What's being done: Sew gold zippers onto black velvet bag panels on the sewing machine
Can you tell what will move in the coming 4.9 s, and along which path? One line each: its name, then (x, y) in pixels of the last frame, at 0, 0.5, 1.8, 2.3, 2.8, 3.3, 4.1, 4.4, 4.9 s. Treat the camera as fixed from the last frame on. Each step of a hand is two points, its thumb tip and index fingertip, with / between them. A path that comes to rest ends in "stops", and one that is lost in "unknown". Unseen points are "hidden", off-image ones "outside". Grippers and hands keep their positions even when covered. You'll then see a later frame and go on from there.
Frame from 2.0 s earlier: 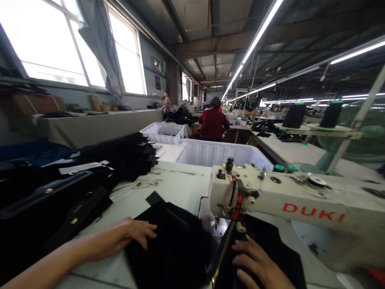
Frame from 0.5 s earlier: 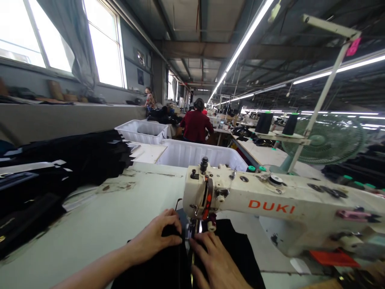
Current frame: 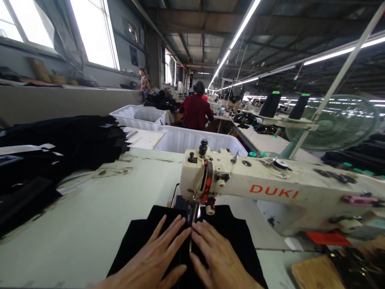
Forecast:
black velvet panel with strap tab: (153, 249) (156, 237) (156, 231) (155, 229) (154, 229) (155, 228) (157, 223) (157, 222) (148, 252)
black velvet panel with gold zipper and ring: (227, 247) (226, 237) (224, 232) (223, 232) (223, 233) (223, 232) (222, 228) (221, 225) (227, 258)
left hand: (180, 267)/(194, 231) (183, 255)/(197, 223) (179, 253)/(191, 227) (173, 241)/(192, 227) (176, 243)/(193, 227) (175, 246)/(193, 228) (180, 242)/(195, 215) (179, 244)/(195, 214) outside/(192, 251)
right hand: (193, 255)/(190, 232) (197, 241)/(192, 224) (191, 248)/(191, 230) (190, 249)/(190, 230) (191, 249)/(190, 230) (191, 249)/(190, 229) (194, 235)/(191, 218) (195, 233)/(191, 218) (195, 275)/(193, 244)

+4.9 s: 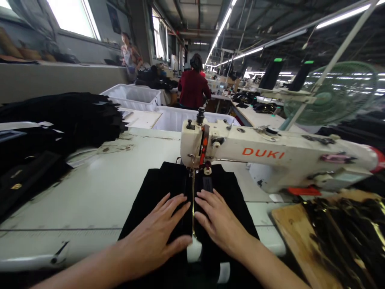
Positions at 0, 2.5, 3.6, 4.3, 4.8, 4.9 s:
black velvet panel with strap tab: (158, 202) (163, 212) (155, 209) stops
black velvet panel with gold zipper and ring: (221, 205) (229, 212) (222, 209) (223, 204) (222, 209) (223, 209)
left hand: (186, 232)/(193, 201) (180, 239)/(188, 227) (183, 241)/(191, 226) (188, 234)/(198, 234) (167, 244)/(190, 231) (168, 245)/(190, 231)
right hand: (196, 216)/(194, 198) (195, 240)/(191, 222) (203, 248)/(200, 249) (202, 246)/(200, 255) (199, 240)/(190, 227) (198, 241)/(190, 230)

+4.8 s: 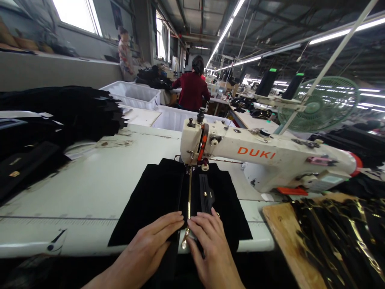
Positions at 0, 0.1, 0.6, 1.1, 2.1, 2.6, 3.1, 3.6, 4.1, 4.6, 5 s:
black velvet panel with strap tab: (153, 202) (153, 203) (152, 203) (152, 203) (153, 201) (156, 190) (159, 179) (161, 170) (163, 164) stops
black velvet panel with gold zipper and ring: (217, 205) (217, 205) (216, 204) (215, 204) (216, 202) (215, 202) (212, 188) (214, 178) (211, 172) stops
right hand: (194, 233)/(186, 220) (193, 234)/(186, 224) (188, 237)/(188, 225) (194, 227)/(188, 227) (193, 228)/(188, 225) (192, 221)/(188, 227) (190, 203)/(188, 205) (191, 190)/(187, 190) (194, 180)/(192, 173) (194, 177)/(194, 175) (199, 177)/(198, 172)

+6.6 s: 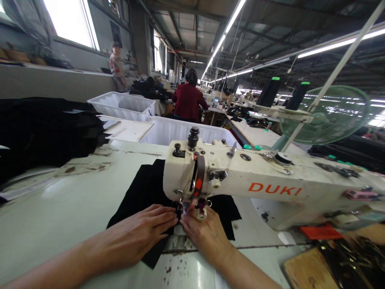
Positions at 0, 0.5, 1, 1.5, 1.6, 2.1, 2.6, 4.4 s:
black velvet panel with strap tab: (146, 198) (144, 198) (143, 197) (143, 196) (143, 197) (144, 194) (146, 192) outside
black velvet panel with gold zipper and ring: (215, 209) (212, 208) (213, 207) (213, 206) (213, 206) (214, 204) (216, 202) outside
left hand: (165, 233)/(184, 223) (161, 230)/(184, 221) (157, 227)/(180, 221) (153, 231)/(183, 220) (153, 230)/(182, 218) (152, 227)/(182, 213) (163, 221)/(176, 210) outside
right hand: (183, 221)/(181, 221) (184, 223)/(179, 218) (183, 226)/(178, 223) (184, 222)/(178, 216) (185, 221)/(179, 216) (189, 218)/(192, 224) (194, 212)/(195, 217) outside

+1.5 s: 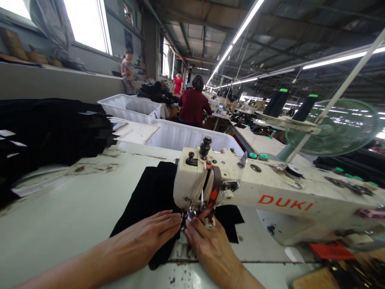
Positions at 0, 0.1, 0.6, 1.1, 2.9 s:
black velvet panel with strap tab: (149, 201) (149, 201) (151, 198) (153, 196) outside
black velvet panel with gold zipper and ring: (219, 215) (218, 215) (220, 213) (221, 211) outside
left hand: (157, 237)/(188, 228) (158, 237)/(187, 226) (157, 233)/(187, 220) (169, 228)/(181, 217) outside
right hand: (189, 230)/(183, 224) (189, 229)/(183, 223) (194, 226)/(197, 232) (199, 220)/(200, 225) outside

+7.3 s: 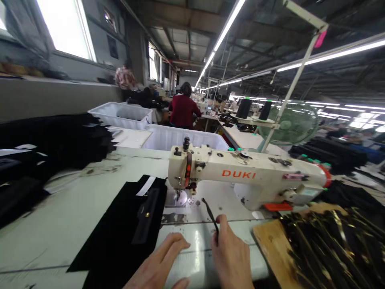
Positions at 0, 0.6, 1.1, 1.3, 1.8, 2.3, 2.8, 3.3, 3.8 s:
black velvet panel with white label: (126, 225) (126, 225) (143, 229) (148, 225) (146, 227) (148, 226) (146, 225) (146, 225) (146, 220)
gold zipper with black tape: (215, 226) (180, 234) (178, 232) (178, 233) (178, 233) (178, 232) (178, 230) (178, 231) (178, 225)
left hand: (177, 277)/(191, 241) (164, 216)/(176, 210) (168, 197)/(168, 197) (167, 211)/(172, 194) (171, 232)/(181, 207) (170, 231)/(180, 209) (170, 233)/(179, 210) (168, 235)/(180, 210) (168, 228)/(179, 207)
right hand: (218, 236)/(212, 227) (188, 223)/(178, 214) (180, 236)/(176, 218) (182, 236)/(177, 219) (182, 234)/(177, 218) (184, 225)/(178, 211) (181, 224)/(177, 211) (181, 224)/(176, 211) (180, 221)/(177, 207)

